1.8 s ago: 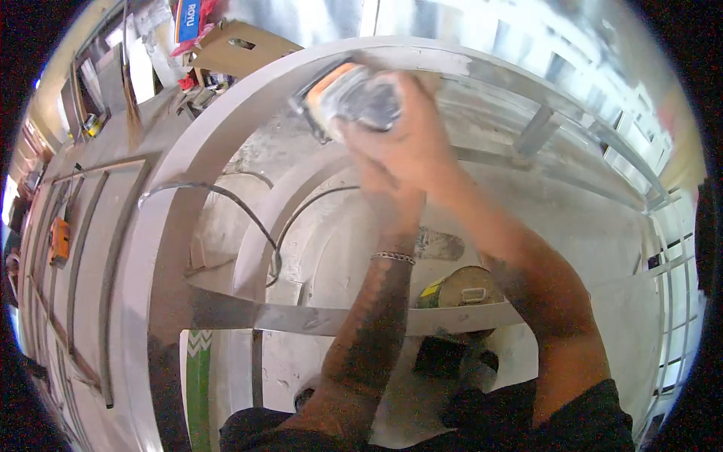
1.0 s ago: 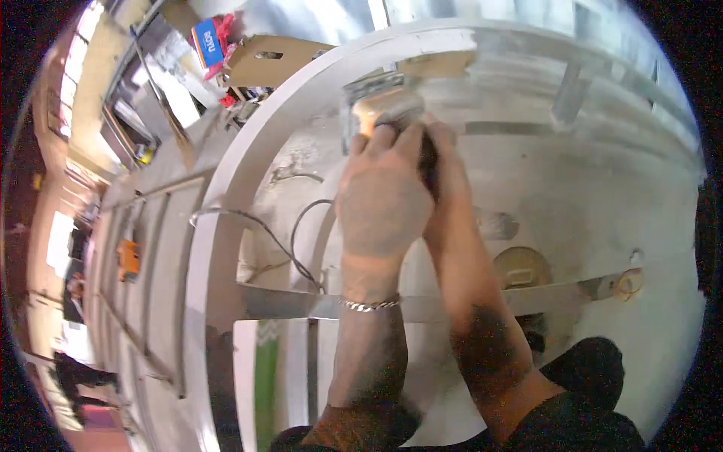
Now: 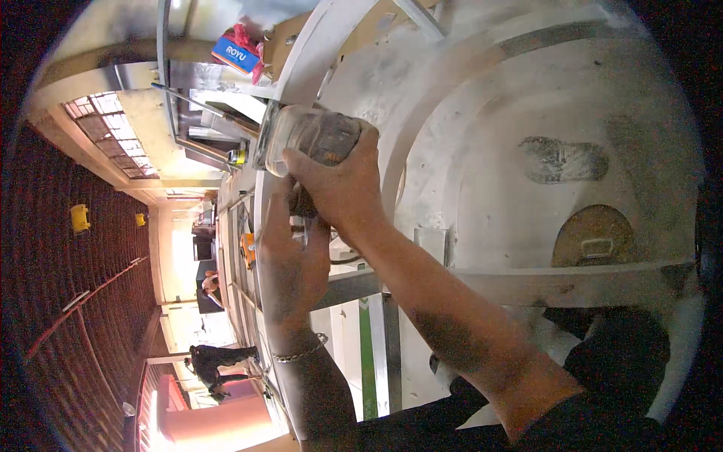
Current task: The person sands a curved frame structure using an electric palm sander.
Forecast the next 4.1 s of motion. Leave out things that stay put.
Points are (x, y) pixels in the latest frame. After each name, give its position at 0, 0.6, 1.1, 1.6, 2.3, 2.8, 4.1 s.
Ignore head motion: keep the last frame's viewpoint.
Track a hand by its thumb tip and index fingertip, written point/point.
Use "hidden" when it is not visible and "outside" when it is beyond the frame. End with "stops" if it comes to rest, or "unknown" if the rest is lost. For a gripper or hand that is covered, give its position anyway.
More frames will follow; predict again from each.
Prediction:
orange and grey electric palm sander: (310, 140) (313, 103) (331, 114) (395, 37) (326, 120) (348, 73) (353, 68)
left hand: (319, 211)/(295, 175) (269, 246)/(244, 238) (293, 245)/(267, 241) (292, 246)/(264, 247) (287, 244)/(269, 248) (288, 246)/(268, 245) (294, 241)/(263, 242)
right hand: (284, 155)/(342, 120) (280, 118)/(347, 86) (303, 125)/(361, 98) (357, 26)/(413, 18) (294, 135)/(354, 106) (312, 83)/(376, 62) (320, 74)/(385, 55)

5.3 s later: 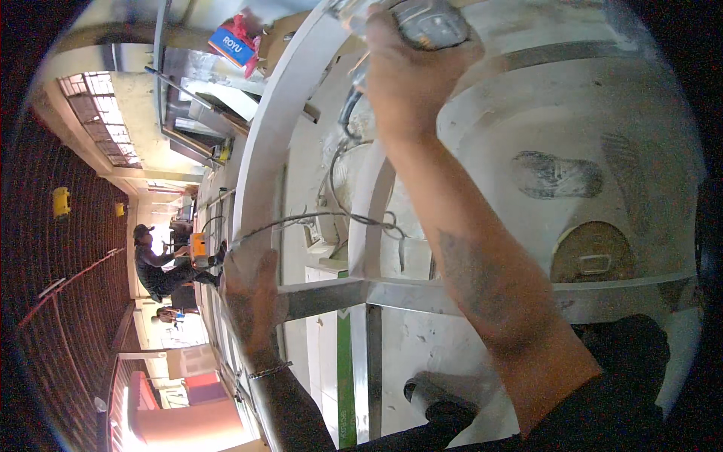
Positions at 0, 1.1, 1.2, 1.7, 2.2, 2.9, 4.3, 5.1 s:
orange and grey electric palm sander: (409, 23) (363, 63) (353, 74) (336, 97) (380, 50) (344, 109) (391, 47) (339, 99)
left hand: (274, 251)/(245, 245) (271, 248)/(243, 246) (274, 248)/(246, 245) (272, 247)/(225, 239) (273, 250)/(220, 236) (275, 245)/(228, 234) stops
right hand: (376, 12)/(442, 14) (334, 64)/(402, 58) (326, 83)/(389, 75) (297, 111)/(365, 87) (342, 51)/(413, 44) (322, 116)/(383, 98) (363, 41)/(427, 40) (304, 111)/(379, 87)

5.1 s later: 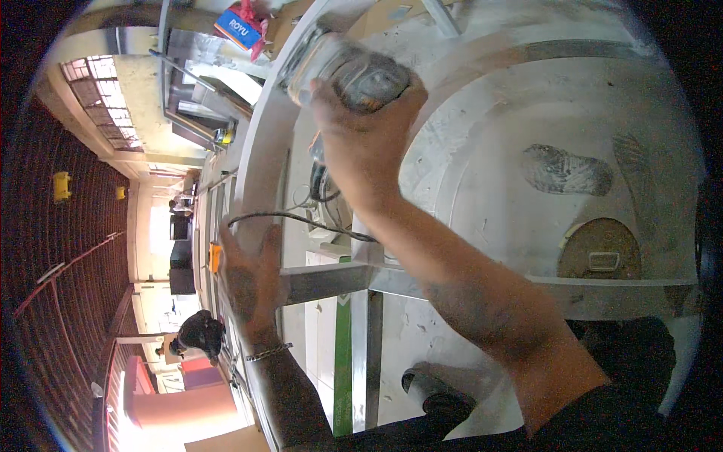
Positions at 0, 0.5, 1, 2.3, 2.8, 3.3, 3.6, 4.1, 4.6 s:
orange and grey electric palm sander: (348, 75) (347, 71) (416, 23) (313, 169) (351, 91) (329, 114) (322, 124) (295, 183) (319, 127)
left hand: (276, 225)/(232, 214) (272, 230)/(224, 217) (276, 223)/(234, 212) (249, 283)/(230, 284) (255, 288)/(230, 285) (255, 289)/(229, 277) (257, 286)/(228, 274) stops
right hand: (311, 85)/(389, 66) (321, 78)/(392, 61) (388, 14)/(454, 15) (298, 181)/(355, 147) (328, 94)/(398, 73) (307, 120)/(375, 94) (302, 132)/(371, 102) (281, 198)/(337, 143) (298, 135)/(361, 101)

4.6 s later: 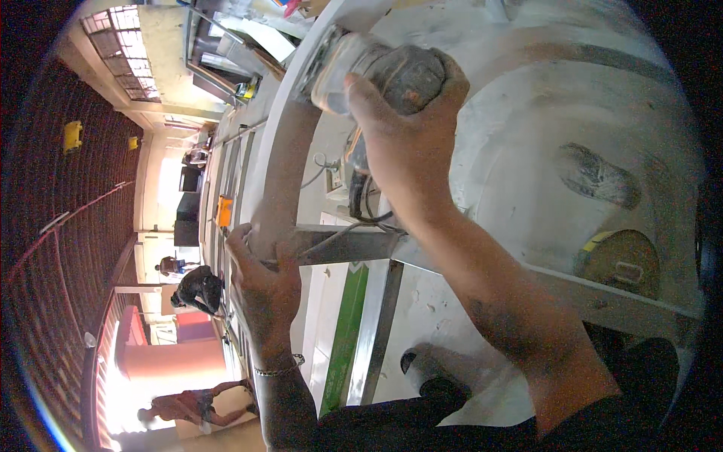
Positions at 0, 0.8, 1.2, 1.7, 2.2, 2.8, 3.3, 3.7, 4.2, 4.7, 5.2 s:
orange and grey electric palm sander: (377, 77) (349, 95) (333, 117) (332, 124) (377, 53) (364, 63) (362, 65) (354, 62) (343, 95) (402, 28) (377, 56)
right hand: (354, 81)/(425, 60) (325, 103)/(398, 70) (305, 136)/(388, 85) (310, 136)/(382, 87) (347, 60)/(428, 41) (327, 65)/(414, 48) (324, 77)/(418, 54) (312, 70)/(406, 39) (312, 112)/(405, 70) (365, 26)/(458, 20) (337, 70)/(435, 45)

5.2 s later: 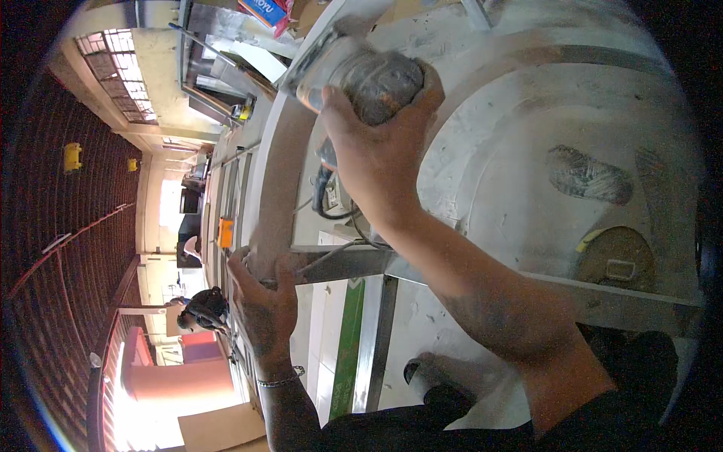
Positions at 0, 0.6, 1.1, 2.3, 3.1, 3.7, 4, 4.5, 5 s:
orange and grey electric palm sander: (357, 81) (337, 93) (335, 83) (297, 161) (347, 77) (312, 139) (315, 135) (336, 84) (295, 168)
right hand: (320, 99)/(413, 65) (317, 114)/(391, 66) (310, 105)/(392, 57) (280, 186)/(340, 107) (319, 98)/(398, 52) (295, 165)/(361, 93) (300, 159)/(364, 94) (312, 108)/(392, 58) (282, 193)/(339, 108)

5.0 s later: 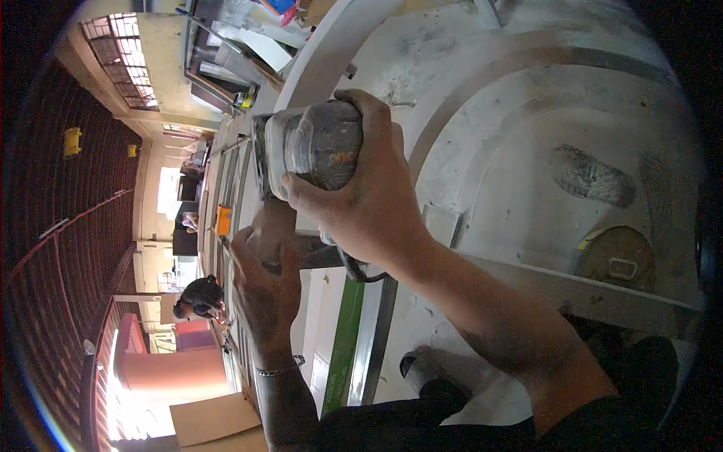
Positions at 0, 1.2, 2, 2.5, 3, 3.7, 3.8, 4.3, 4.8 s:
orange and grey electric palm sander: (308, 149) (369, 74) (348, 98) (340, 123) (342, 118) (328, 130) (320, 146) (369, 67) (368, 60)
right hand: (294, 173)/(355, 93) (348, 90)/(426, 46) (336, 120)/(397, 57) (326, 149)/(382, 70) (325, 144)/(385, 71) (314, 149)/(380, 85) (307, 166)/(369, 95) (351, 80)/(425, 47) (346, 75)/(418, 42)

